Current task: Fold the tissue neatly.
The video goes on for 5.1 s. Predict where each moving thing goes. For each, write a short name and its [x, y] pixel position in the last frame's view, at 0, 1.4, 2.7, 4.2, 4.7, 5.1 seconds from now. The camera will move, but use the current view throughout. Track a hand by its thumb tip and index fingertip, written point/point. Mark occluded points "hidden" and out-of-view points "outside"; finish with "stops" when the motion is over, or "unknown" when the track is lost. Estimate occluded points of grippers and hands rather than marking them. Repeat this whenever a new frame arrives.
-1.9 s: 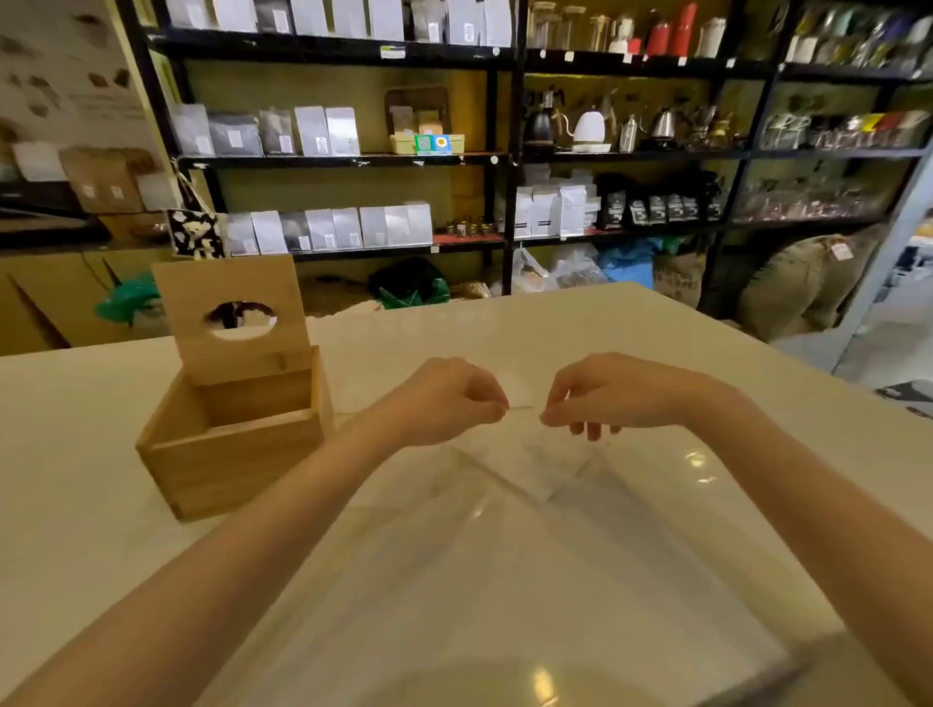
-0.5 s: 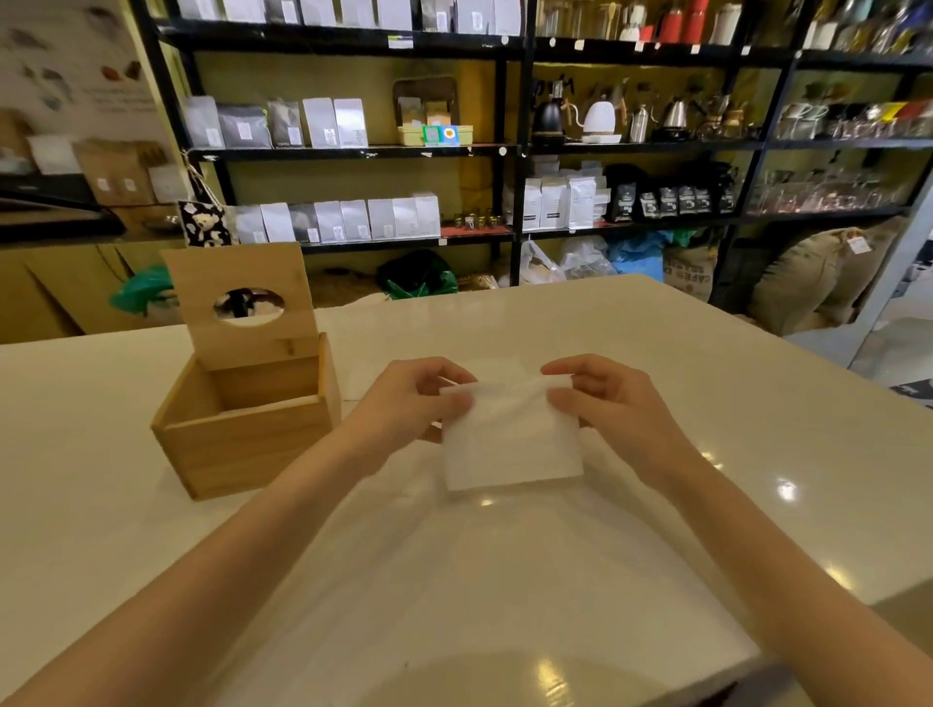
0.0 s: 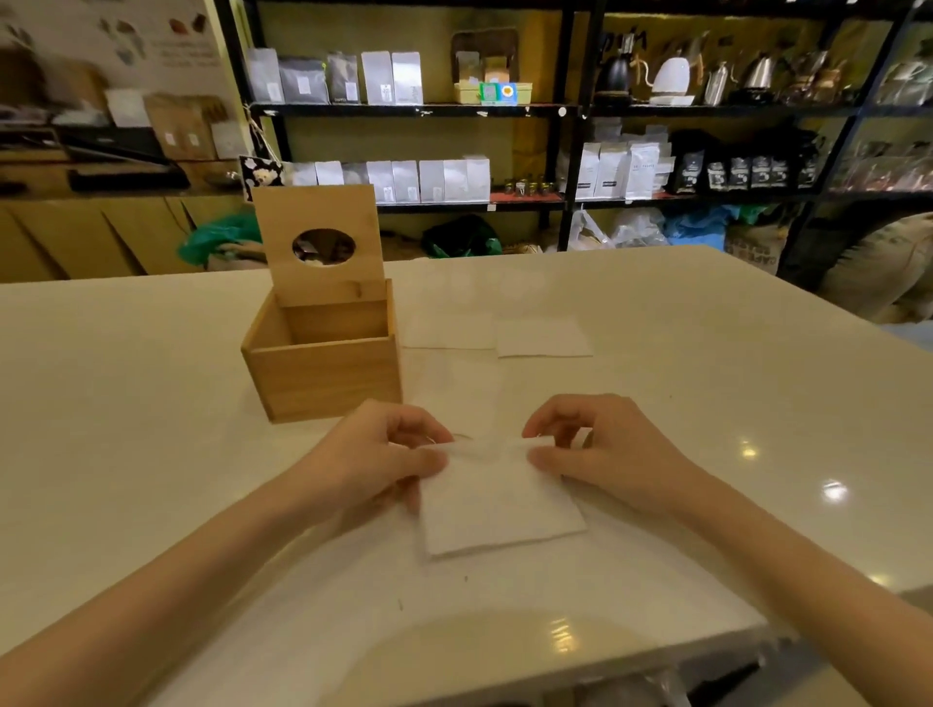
white folded tissue: [452, 396] [476, 405] [487, 502] [484, 493] stops
white folded tissue: [542, 337] [542, 337] [542, 337] [547, 334] [574, 301] [568, 359]
left hand: [448, 454]/[456, 450] [455, 407]/[470, 385] [430, 472]/[425, 473] [525, 351]/[518, 364] [538, 274]/[543, 273] [499, 310]/[513, 308]
right hand: [535, 453]/[525, 444] [453, 362]/[448, 357] [518, 446]/[518, 450] [579, 346]/[571, 351] [601, 286]/[593, 284] [609, 286]/[583, 318]

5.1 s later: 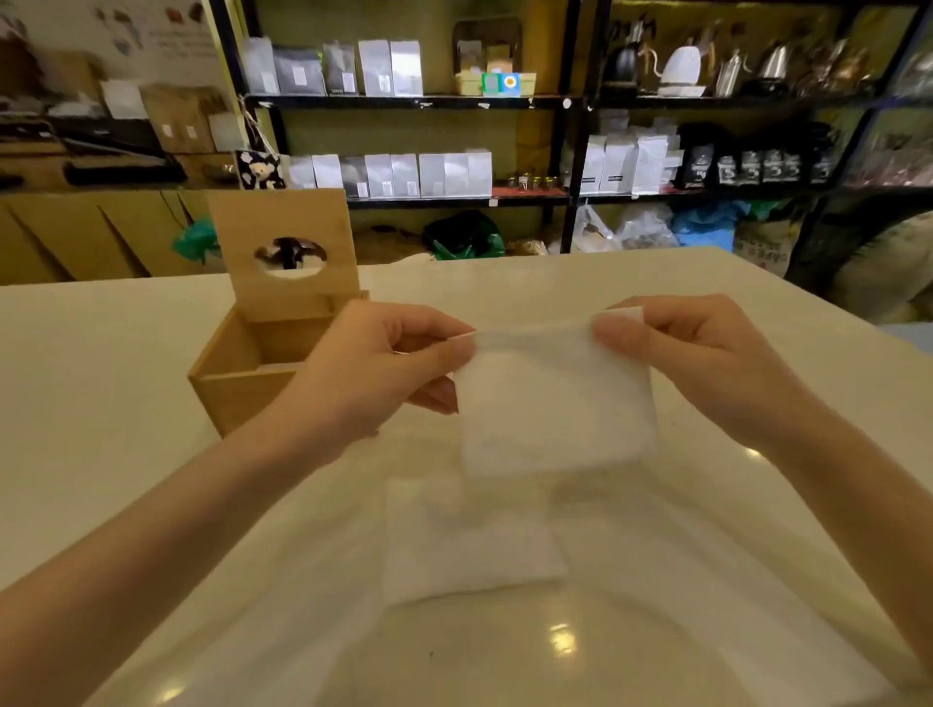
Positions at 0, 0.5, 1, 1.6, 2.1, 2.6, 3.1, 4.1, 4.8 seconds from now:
white folded tissue: [554, 401] [477, 527] [473, 541] [473, 541] [473, 541] [473, 541] [473, 541] hidden hidden
white folded tissue: [420, 344] [420, 344] [420, 344] [420, 344] [420, 344] [503, 354] [487, 428] [474, 533] [472, 548]
left hand: [475, 342]/[491, 339] [400, 489]/[411, 487] [396, 479]/[405, 460] [464, 341]/[465, 299] [450, 359]/[450, 344] [472, 348]/[482, 355] [449, 381]/[469, 388] [418, 471]/[429, 430] [423, 498]/[427, 482]
right hand: [602, 320]/[573, 353] [516, 467]/[512, 477] [514, 483]/[500, 457] [492, 344]/[474, 319] [499, 368]/[497, 372] [545, 337]/[536, 350] [540, 351]/[527, 363] [516, 458]/[501, 417] [506, 497]/[494, 482]

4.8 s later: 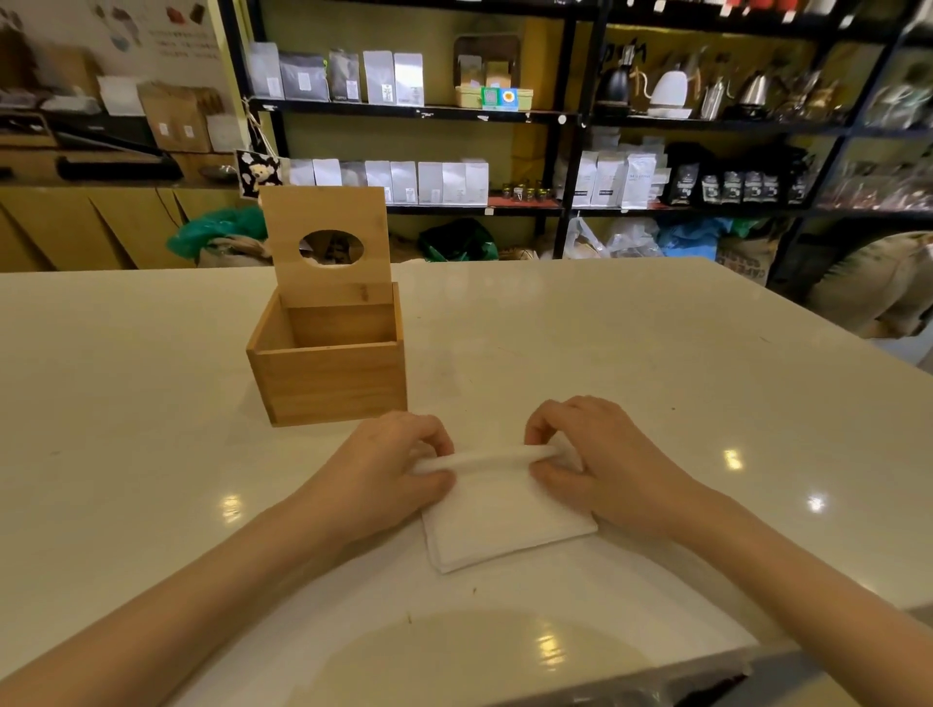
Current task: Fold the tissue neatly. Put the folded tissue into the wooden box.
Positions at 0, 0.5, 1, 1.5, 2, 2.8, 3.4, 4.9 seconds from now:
white folded tissue: [504, 506] [414, 405] [337, 339] [346, 347] [346, 356] [338, 346] [328, 338] hidden
wooden tissue box with lid: [329, 357] [329, 357] [329, 357] [329, 357] [329, 357] [329, 357] [334, 360] [323, 387]
left hand: [460, 462]/[462, 449] [375, 374]/[378, 369] [285, 293]/[282, 298] [308, 316]/[300, 320] [308, 323]/[298, 329] [318, 289]/[290, 368] [333, 391]/[292, 291] [397, 645]/[328, 504]
right hand: [534, 462]/[524, 448] [466, 371]/[476, 364] [375, 298]/[376, 297] [372, 304]/[376, 311] [382, 302]/[386, 307] [360, 302]/[369, 360] [337, 387]/[387, 296] [444, 606]/[493, 452]

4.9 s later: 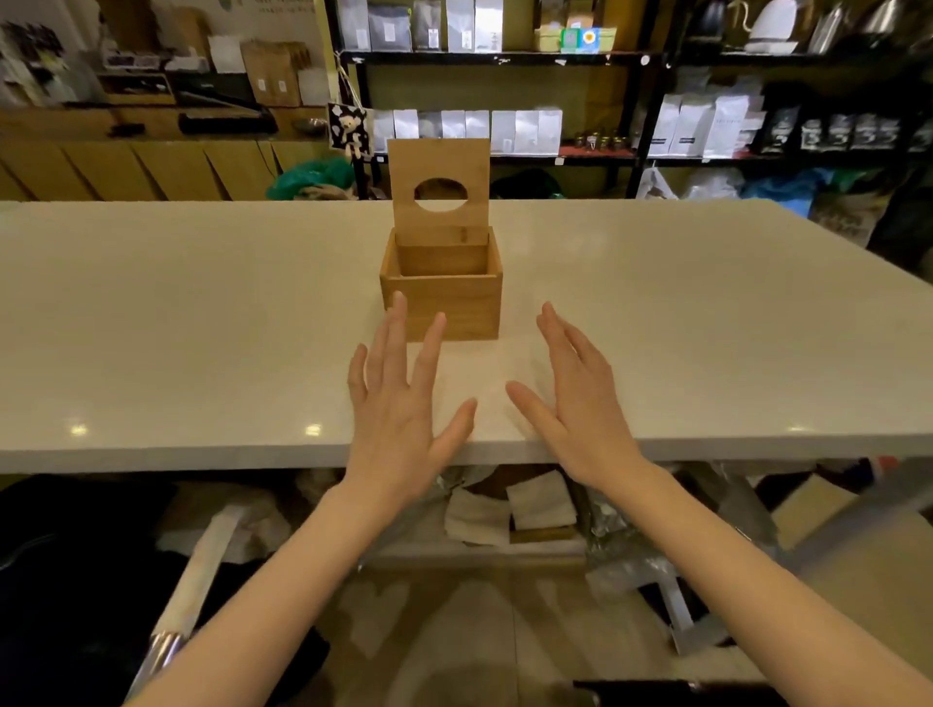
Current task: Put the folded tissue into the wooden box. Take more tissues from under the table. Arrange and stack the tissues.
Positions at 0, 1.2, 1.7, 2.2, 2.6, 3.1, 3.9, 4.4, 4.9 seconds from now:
stack of white tissues: [477, 518] [477, 518] [487, 521] [497, 524] [513, 534] [579, 590] [624, 203] [608, 300] [609, 292]
stack of white tissues: [541, 501] [541, 501] [540, 498] [540, 493] [576, 492] [822, 564] [810, 253] [730, 257] [698, 275]
left hand: [476, 391]/[442, 309] [503, 516]/[499, 481] unknown
right hand: [504, 376]/[540, 298] [542, 519]/[546, 501] unknown

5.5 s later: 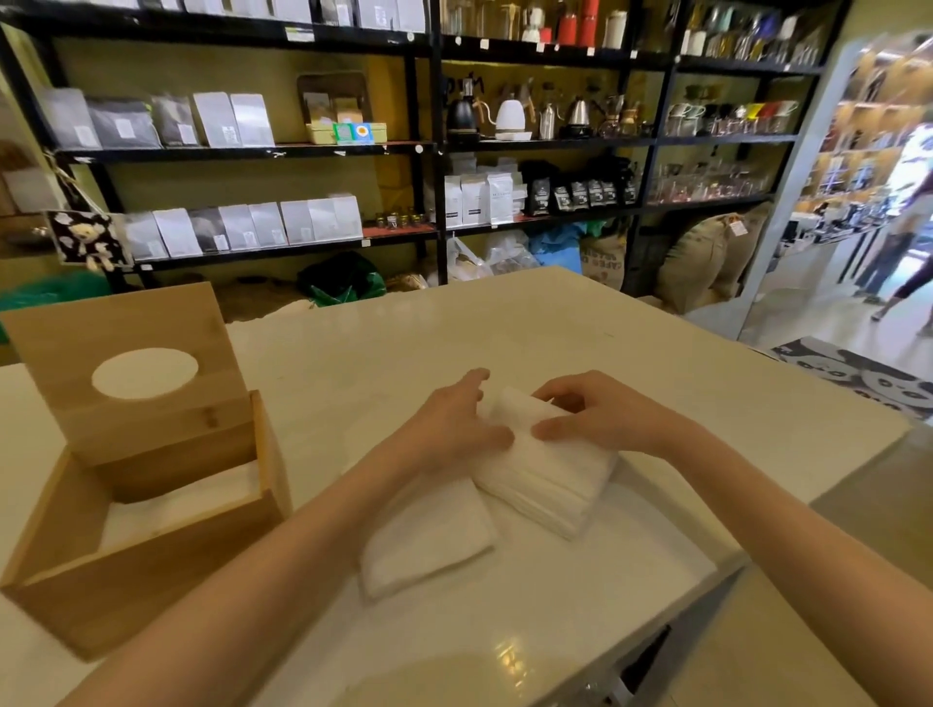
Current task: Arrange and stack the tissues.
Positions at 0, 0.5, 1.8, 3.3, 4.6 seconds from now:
stack of white tissues: [426, 532] [426, 532] [426, 532] [413, 589] [325, 431]
stack of white tissues: [542, 464] [538, 378] [418, 489] [413, 491] [375, 328]
left hand: [514, 428]/[493, 364] [519, 367]/[526, 351] [397, 528]/[425, 557] [399, 511]/[397, 488] [242, 361]/[368, 351]
right hand: [530, 427]/[520, 410] [551, 349]/[548, 301] [391, 436]/[379, 442] [429, 440]/[456, 479] [408, 340]/[415, 337]

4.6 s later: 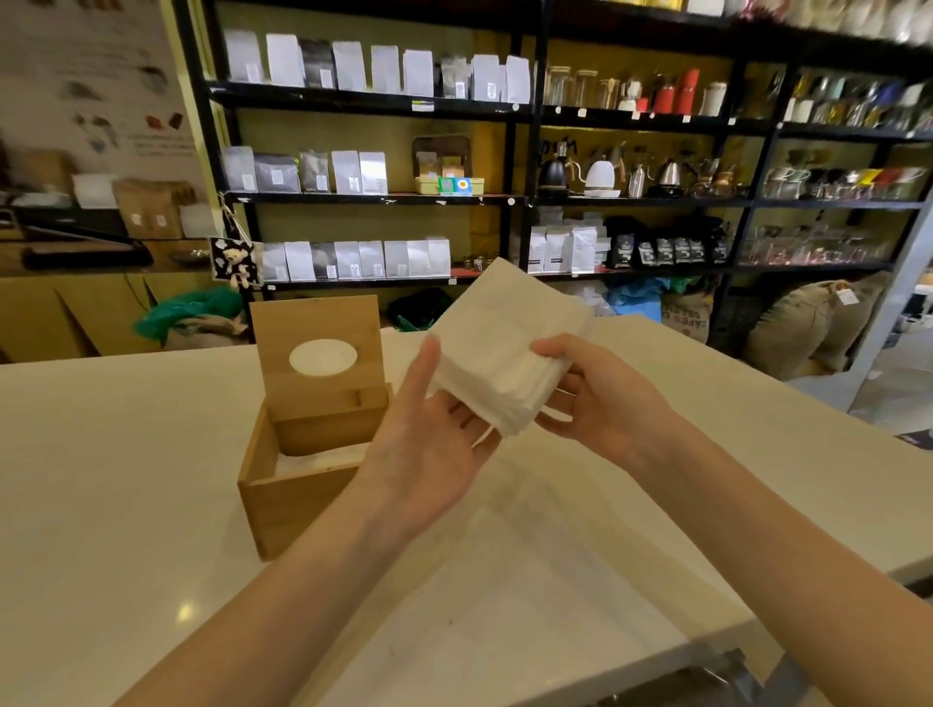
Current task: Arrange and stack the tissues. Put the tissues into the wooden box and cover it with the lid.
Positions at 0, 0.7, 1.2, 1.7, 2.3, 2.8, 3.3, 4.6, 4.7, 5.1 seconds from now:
stack of white tissues: [503, 386] [374, 379] [321, 384] [313, 422] [319, 454] [326, 461] [330, 473] hidden hidden hidden
stack of white tissues: [507, 338] [372, 340] [328, 346] [325, 388] [330, 418] [333, 429] [337, 446] [322, 437] [327, 442] [333, 448]
left hand: [444, 341]/[496, 356] [332, 347]/[342, 347] [287, 354]/[306, 359] [271, 366]/[294, 385] [290, 398]/[283, 424] [289, 419]/[289, 423] [292, 433]/[291, 440] [304, 419]/[312, 414] [308, 448]/[318, 419] [306, 462]/[307, 417]
right hand: [526, 352]/[530, 352] [453, 290]/[406, 369] [391, 297]/[363, 350] [360, 368]/[361, 385] [357, 393]/[358, 403] [353, 410]/[360, 416] [358, 415]/[374, 428] [345, 430]/[330, 417] [340, 434]/[334, 401] [352, 452]/[352, 419]

